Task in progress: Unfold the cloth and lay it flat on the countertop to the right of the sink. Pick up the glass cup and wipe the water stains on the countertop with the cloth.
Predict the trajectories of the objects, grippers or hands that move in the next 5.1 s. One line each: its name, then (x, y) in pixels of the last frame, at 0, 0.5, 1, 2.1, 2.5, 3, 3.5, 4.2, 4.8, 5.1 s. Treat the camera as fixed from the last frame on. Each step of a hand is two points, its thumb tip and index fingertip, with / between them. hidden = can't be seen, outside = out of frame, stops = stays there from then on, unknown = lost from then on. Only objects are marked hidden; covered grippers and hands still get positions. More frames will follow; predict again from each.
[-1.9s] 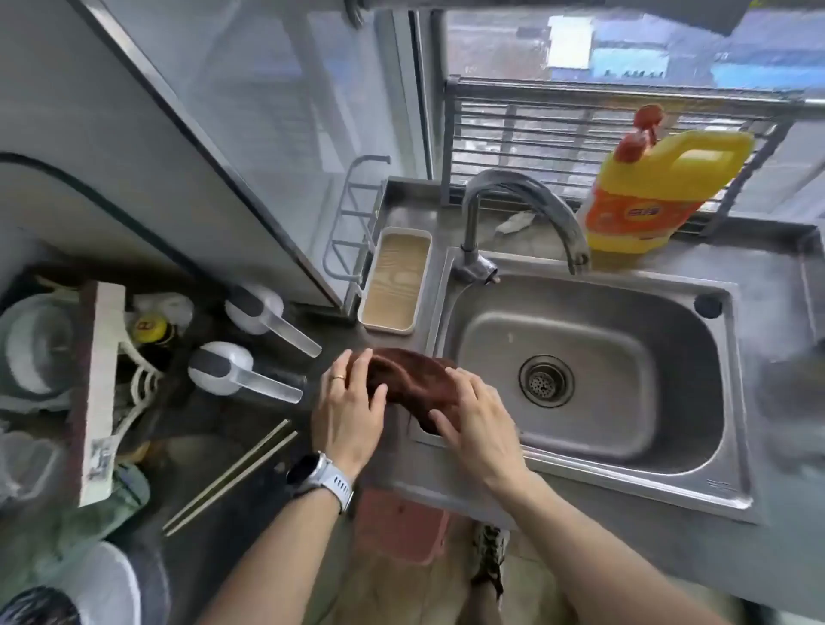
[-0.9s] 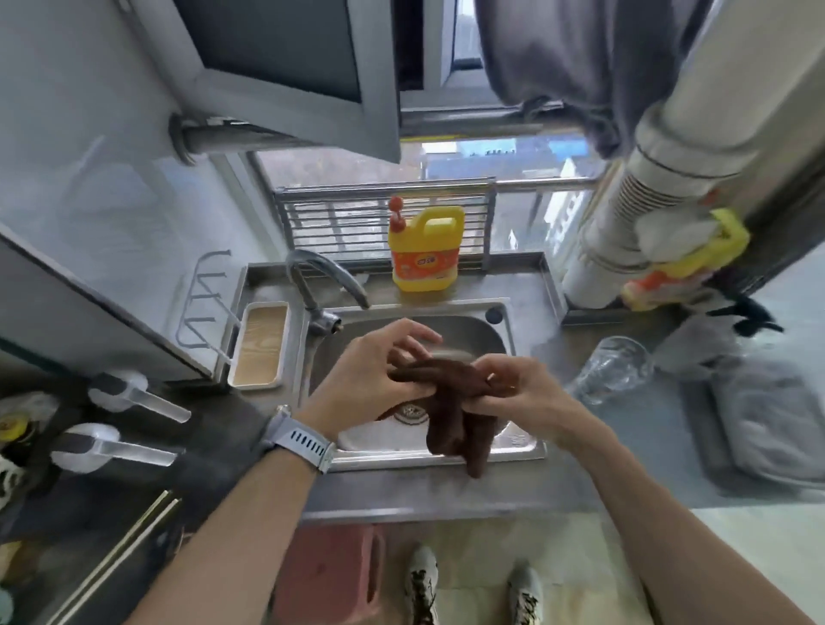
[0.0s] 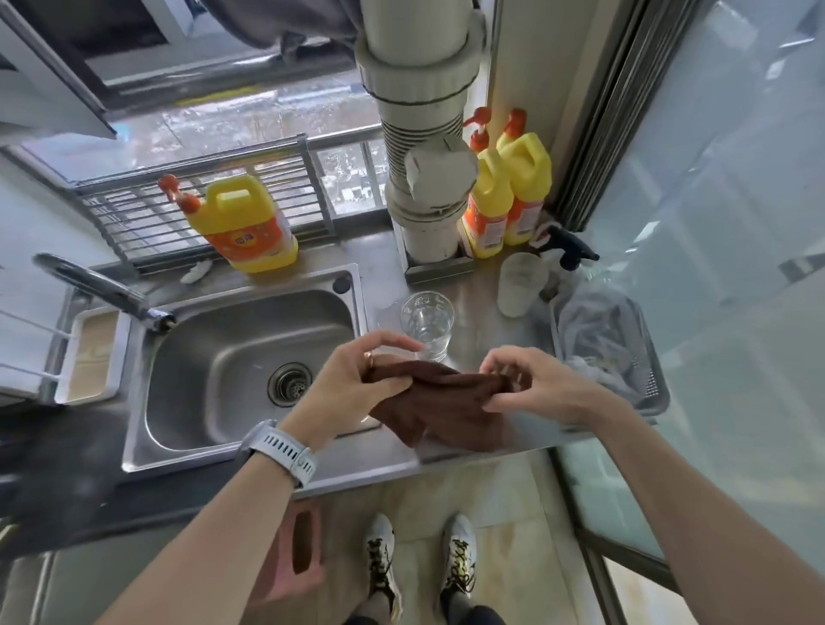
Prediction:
brown cloth: (441, 403) (446, 377) (438, 399) (448, 363) (377, 330) (391, 343) (427, 351) (408, 315) (452, 347) (474, 358)
clear glass cup: (427, 323) (427, 323) (427, 323) (356, 263) (340, 253) (338, 253) (348, 260) (345, 257) (358, 259) (370, 266)
left hand: (407, 383)/(419, 351) (391, 383)/(381, 365) (413, 367)/(381, 327) (388, 275)/(334, 226) (372, 264)/(315, 214) (370, 261)/(313, 214) (380, 273)/(324, 222) (379, 271)/(323, 220) (395, 276)/(338, 222) (407, 283)/(351, 229)
right hand: (484, 408)/(482, 390) (527, 377)/(537, 362) (485, 388)/(486, 368) (442, 376)/(461, 348) (394, 328)/(383, 302) (378, 365)/(385, 334) (435, 323)/(429, 319) (393, 326)/(393, 296) (442, 361)/(439, 337) (454, 378)/(462, 358)

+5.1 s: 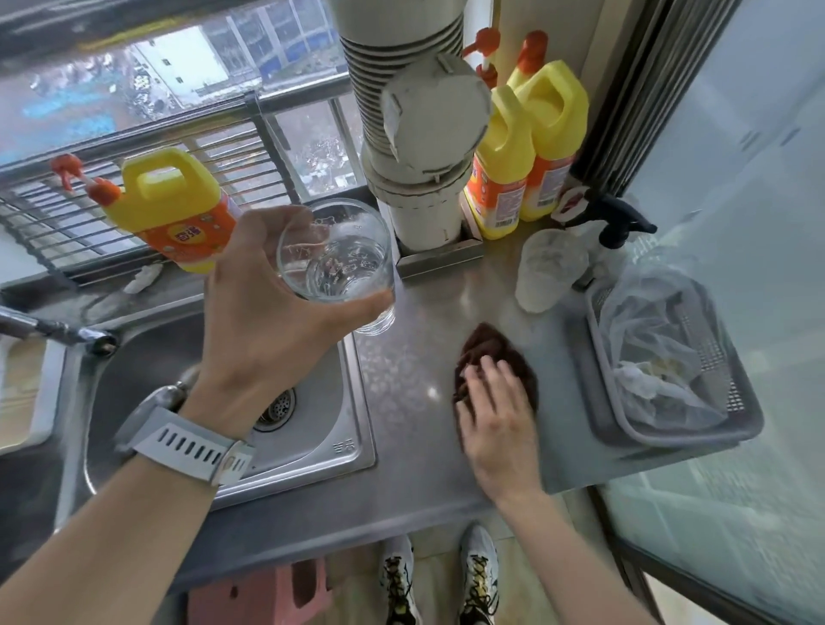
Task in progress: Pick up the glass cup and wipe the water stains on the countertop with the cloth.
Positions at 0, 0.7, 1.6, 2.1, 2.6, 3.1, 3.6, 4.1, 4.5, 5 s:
brown cloth: (492, 371) (486, 407) (397, 316) (406, 319) (388, 356) (516, 393) (403, 371) (462, 370) (435, 413) (480, 352)
clear glass cup: (339, 263) (349, 272) (350, 245) (326, 243) (313, 243) (366, 274) (370, 279) (405, 306) (409, 281) (415, 289)
left hand: (392, 287)/(302, 209) (403, 300)/(313, 215) (401, 275)/(315, 191) (378, 271)/(291, 192) (370, 272)/(277, 188) (417, 310)/(331, 217) (421, 313)/(339, 222) (449, 343)/(378, 249) (453, 315)/(384, 230) (453, 313)/(390, 244)
right hand: (468, 400)/(476, 371) (447, 446)/(468, 411) (366, 336)/(357, 319) (398, 345)/(388, 319) (376, 387)/(368, 359) (523, 379)/(521, 361) (420, 329)/(382, 317) (472, 335)/(442, 314) (450, 373)/(423, 368) (474, 377)/(480, 349)

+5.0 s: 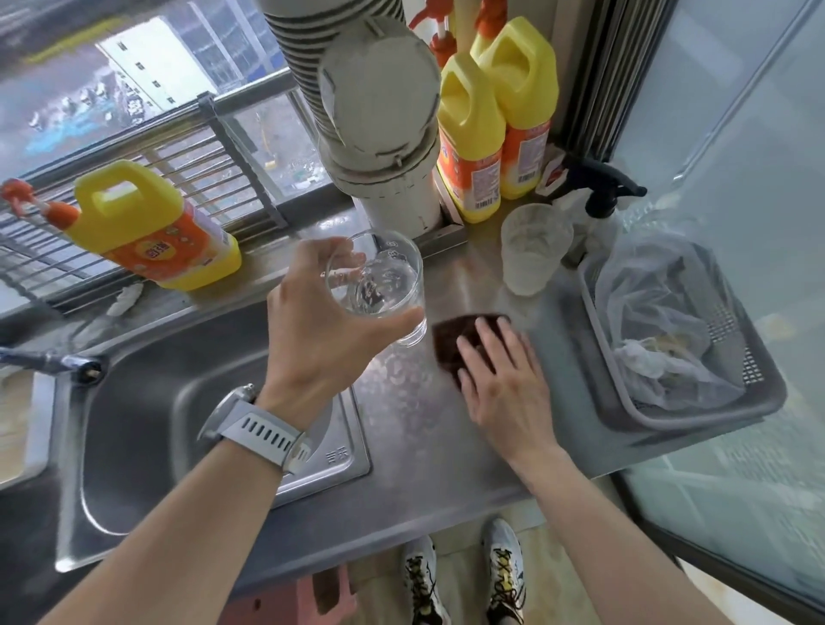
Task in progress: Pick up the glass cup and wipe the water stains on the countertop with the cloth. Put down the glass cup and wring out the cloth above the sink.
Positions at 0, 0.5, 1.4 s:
brown cloth: (469, 343) (390, 419) (559, 392)
clear glass cup: (379, 283) (394, 275) (435, 332)
left hand: (421, 305)/(348, 237) (438, 298)/(363, 231) (474, 359)/(407, 297)
right hand: (464, 370)/(470, 340) (373, 461)/(375, 426) (564, 415)/(563, 392)

